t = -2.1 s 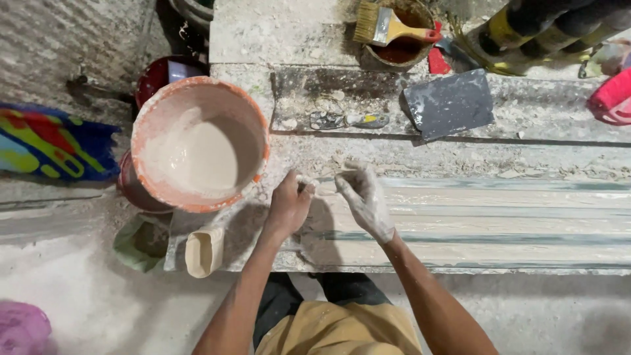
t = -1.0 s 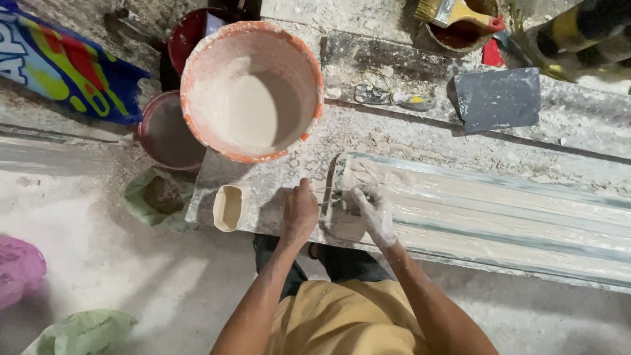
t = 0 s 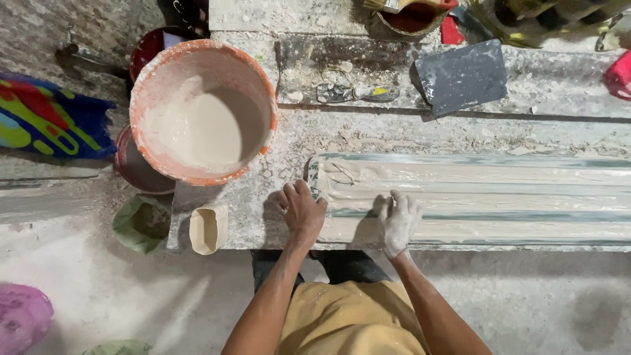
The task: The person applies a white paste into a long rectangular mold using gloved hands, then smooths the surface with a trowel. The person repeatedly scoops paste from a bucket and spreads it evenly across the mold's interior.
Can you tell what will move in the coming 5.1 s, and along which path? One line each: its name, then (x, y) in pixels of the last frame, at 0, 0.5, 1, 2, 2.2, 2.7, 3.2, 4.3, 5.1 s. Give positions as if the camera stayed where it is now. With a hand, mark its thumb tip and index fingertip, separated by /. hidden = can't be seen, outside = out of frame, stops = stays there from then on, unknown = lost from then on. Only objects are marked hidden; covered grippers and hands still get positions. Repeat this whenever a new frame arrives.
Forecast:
thin twine loop: (341, 174) (341, 174) (333, 189) (314, 223) (316, 254) (294, 225) (315, 230) (316, 218) (300, 218)
left hand: (323, 201)/(305, 190) (320, 189)/(316, 181) (324, 178)/(318, 171) (308, 245)/(287, 212) (304, 262)/(304, 252) (286, 228)/(274, 220) (293, 234)/(292, 223) (326, 225)/(305, 221) (307, 226)/(297, 220)
right hand: (389, 201)/(389, 194) (384, 222)/(393, 207) (392, 194)/(399, 187) (326, 223)/(333, 233) (327, 245)/(325, 242) (294, 230)/(297, 227) (330, 224)/(335, 226) (461, 300)/(462, 280) (317, 236)/(321, 210)

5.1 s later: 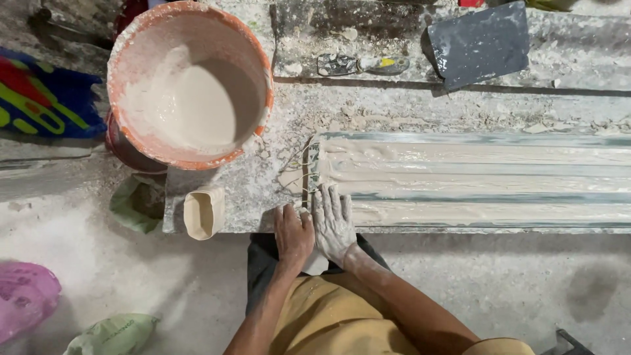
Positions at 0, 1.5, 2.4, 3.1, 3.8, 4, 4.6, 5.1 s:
dark gray rectangular scraper: (479, 45) (480, 38) (358, 180) (342, 166) (351, 162) (353, 161) (355, 167) (349, 164)
left hand: (301, 212)/(291, 205) (275, 228)/(249, 208) (391, 198)/(366, 170) (380, 166)/(351, 149) (383, 167)/(353, 151) (381, 169)/(351, 152) (381, 171)/(351, 158) (381, 166)/(348, 153)
right hand: (312, 223)/(317, 196) (462, 59)/(452, 75) (411, 144)/(390, 144) (361, 133)/(344, 134) (381, 149)/(346, 138) (379, 149)/(347, 139) (364, 143)/(347, 142) (362, 148)/(337, 147)

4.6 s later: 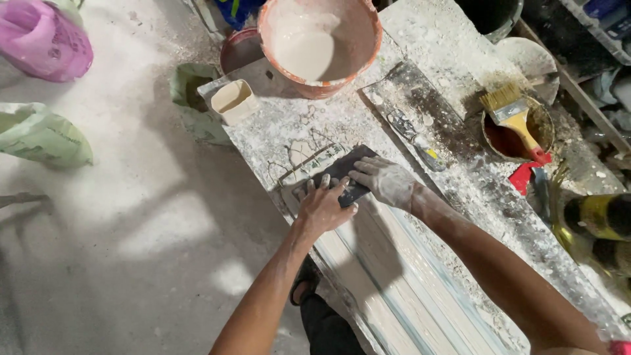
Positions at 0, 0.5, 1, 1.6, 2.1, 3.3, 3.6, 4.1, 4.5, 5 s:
dark gray rectangular scraper: (340, 179) (340, 175) (416, 284) outside outside outside outside outside outside outside
left hand: (352, 207)/(344, 182) (356, 208)/(346, 182) (452, 331)/(421, 293) outside outside outside outside outside outside outside
right hand: (362, 185)/(352, 174) (357, 185)/(344, 168) (445, 302)/(426, 278) outside outside outside outside outside outside outside

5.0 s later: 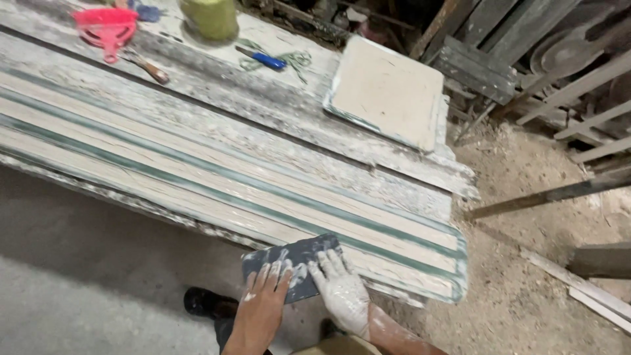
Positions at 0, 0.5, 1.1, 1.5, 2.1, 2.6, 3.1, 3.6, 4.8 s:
dark gray rectangular scraper: (294, 268) (71, 222) outside outside outside outside (61, 131) (210, 194) (480, 306)
left hand: (277, 300)/(287, 272) (112, 241)/(110, 229) outside outside outside outside (52, 147)/(68, 142) (216, 214)/(222, 206) (509, 344)/(479, 311)
right hand: (321, 294)/(313, 262) (52, 231)/(44, 209) outside outside outside outside (77, 138)/(73, 135) (227, 197)/(224, 194) (493, 315)/(494, 310)

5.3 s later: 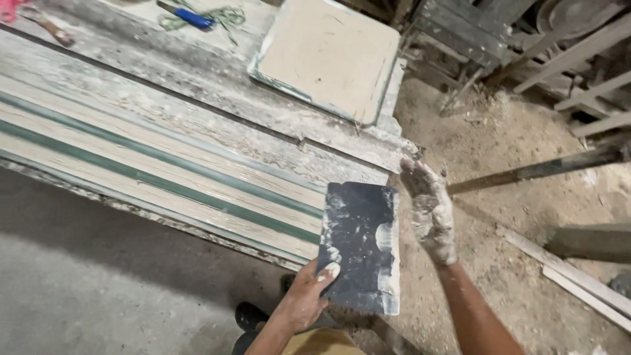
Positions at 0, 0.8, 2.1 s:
dark gray rectangular scraper: (360, 248) outside outside
left hand: (331, 272)/(340, 260) outside outside
right hand: (428, 206)/(418, 164) outside outside

